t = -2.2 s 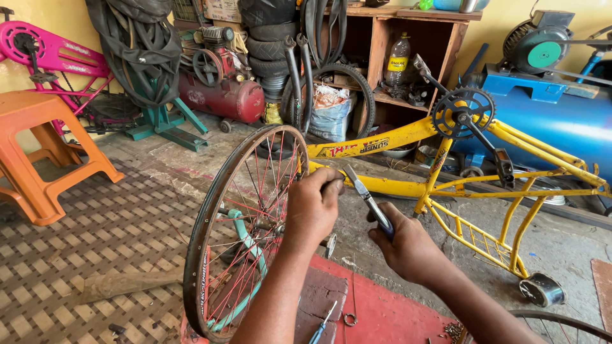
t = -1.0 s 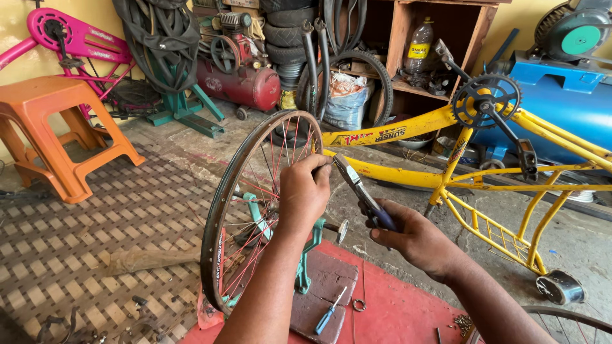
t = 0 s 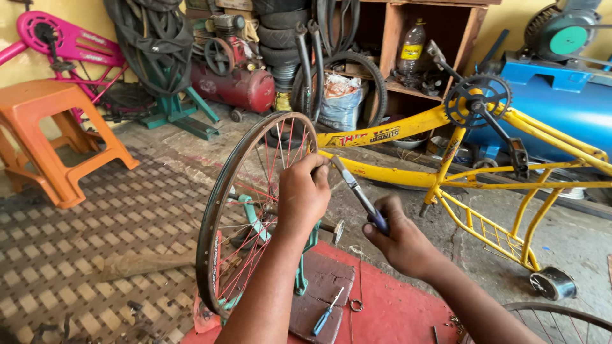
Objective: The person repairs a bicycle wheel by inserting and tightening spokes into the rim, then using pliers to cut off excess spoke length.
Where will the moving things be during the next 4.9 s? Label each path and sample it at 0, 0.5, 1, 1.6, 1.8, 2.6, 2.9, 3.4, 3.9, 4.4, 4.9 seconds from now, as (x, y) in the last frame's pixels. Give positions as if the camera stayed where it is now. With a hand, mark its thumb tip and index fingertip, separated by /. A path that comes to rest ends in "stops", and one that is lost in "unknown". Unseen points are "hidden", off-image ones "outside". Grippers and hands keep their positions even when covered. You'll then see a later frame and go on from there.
blue-handled pliers: (360, 194) (359, 194) (370, 201) (405, 169) (399, 170) (347, 178) (368, 237) (381, 291) (371, 287) stops
silver bicycle spoke: hidden hidden hidden (333, 252) (325, 254) hidden hidden (323, 231) (328, 224) (256, 216) (24, 228)
left hand: (325, 166)/(326, 160) (325, 170)/(325, 165) (344, 171)/(331, 184) (367, 160)/(362, 172) (353, 159)/(354, 172) (316, 153)/(324, 152) (308, 185)/(316, 185) (327, 206)/(332, 206) (329, 199)/(334, 200) (244, 180)/(248, 178) outside
right hand: (365, 226)/(380, 210) (366, 228)/(360, 215) (377, 230)/(383, 210) (454, 163)/(446, 152) (447, 179)/(439, 160) (329, 213)/(332, 208) (360, 254)/(364, 255) (369, 301)/(386, 292) (359, 299)/(359, 296) (312, 192)/(306, 190) (101, 257)/(96, 247)

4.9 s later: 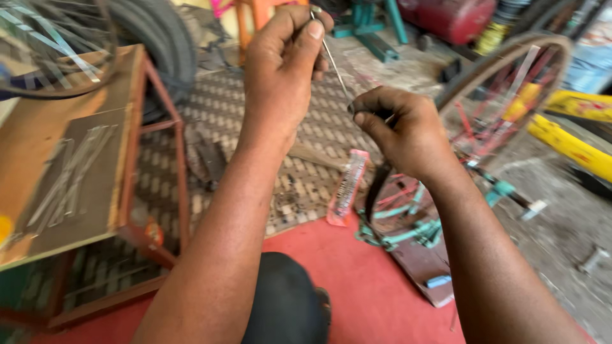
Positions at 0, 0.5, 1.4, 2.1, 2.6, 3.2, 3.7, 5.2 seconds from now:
silver bicycle spoke: (334, 65) (258, 27) (254, 59) (418, 19) outside outside (600, 86) (234, 150)
silver bicycle spoke: hidden hidden hidden (226, 92) (428, 95) (509, 75) (445, 69) hidden
left hand: (316, 26)/(327, 23) (223, 54)/(228, 56) (123, 180)/(106, 181) (215, 100)/(209, 98) (387, 102)/(378, 98) (480, 63)/(495, 60) (451, 62)/(460, 61) (62, 201)/(67, 196)
right hand: (359, 116)/(357, 107) (266, 81)/(260, 70) (255, 94)/(260, 92) (402, 40)/(391, 41) outside/(596, 87) (608, 103)/(578, 132) (553, 110)/(540, 123) (234, 161)/(232, 165)

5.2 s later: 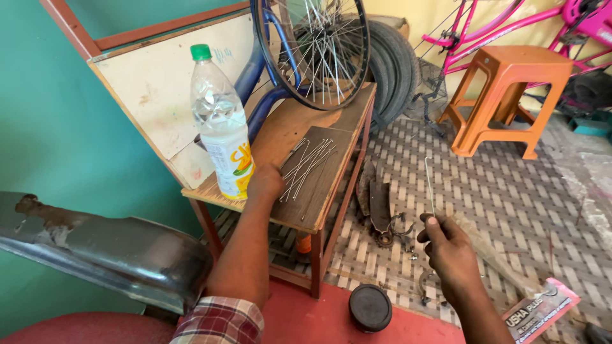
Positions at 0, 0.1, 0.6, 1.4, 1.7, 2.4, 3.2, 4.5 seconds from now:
silver bicycle spoke: (433, 210) (437, 210) (470, 219) outside hidden hidden outside hidden
orange and clear spoke packet: (535, 313) (535, 313) (535, 313) (535, 313) (529, 301) (556, 321) stops
left hand: (278, 177)/(281, 174) (281, 179)/(282, 177) (341, 173)/(335, 166) (482, 328)/(475, 326) (506, 343)/outside (523, 336)/(511, 326) (598, 261)/(602, 265) outside
right hand: (430, 221)/(421, 221) (434, 222)/(426, 222) (468, 231)/(456, 230) outside outside outside outside unknown

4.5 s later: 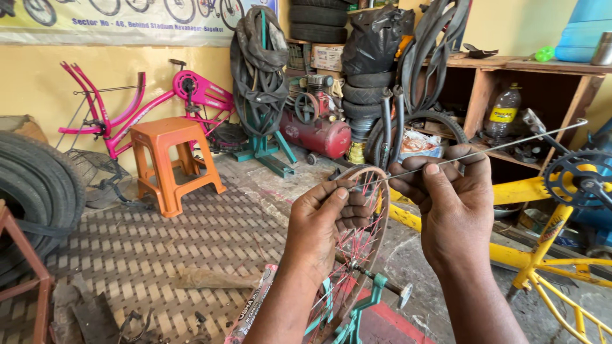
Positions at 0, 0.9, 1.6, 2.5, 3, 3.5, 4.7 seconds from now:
silver bicycle spoke: (473, 154) (469, 161) (476, 163) (477, 161) (542, 190) (608, 220) (220, 261)
left hand: (344, 191)/(354, 187) (338, 196)/(347, 193) (345, 201)/(352, 193) (360, 206)/(358, 211) (394, 221)/(395, 246) (458, 243)/(458, 259) outside
right hand: (432, 166)/(449, 152) (415, 166)/(431, 163) (414, 170)/(412, 165) (413, 176)/(408, 167) (475, 193)/(474, 183) (568, 212)/(563, 204) (213, 270)/(213, 273)

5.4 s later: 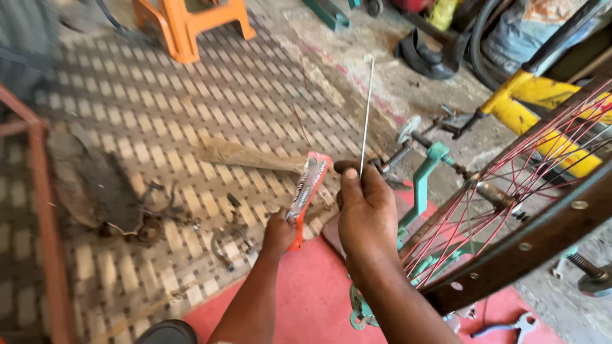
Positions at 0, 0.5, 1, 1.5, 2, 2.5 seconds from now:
silver bicycle spoke: (364, 148) (449, 137) outside outside hidden hidden
orange and clear spoke packet: (304, 196) (364, 174) hidden outside outside outside
left hand: (293, 214)/(290, 209) (319, 153)/(311, 129) unknown
right hand: (348, 171)/(336, 168) (424, 157)/(400, 152) unknown

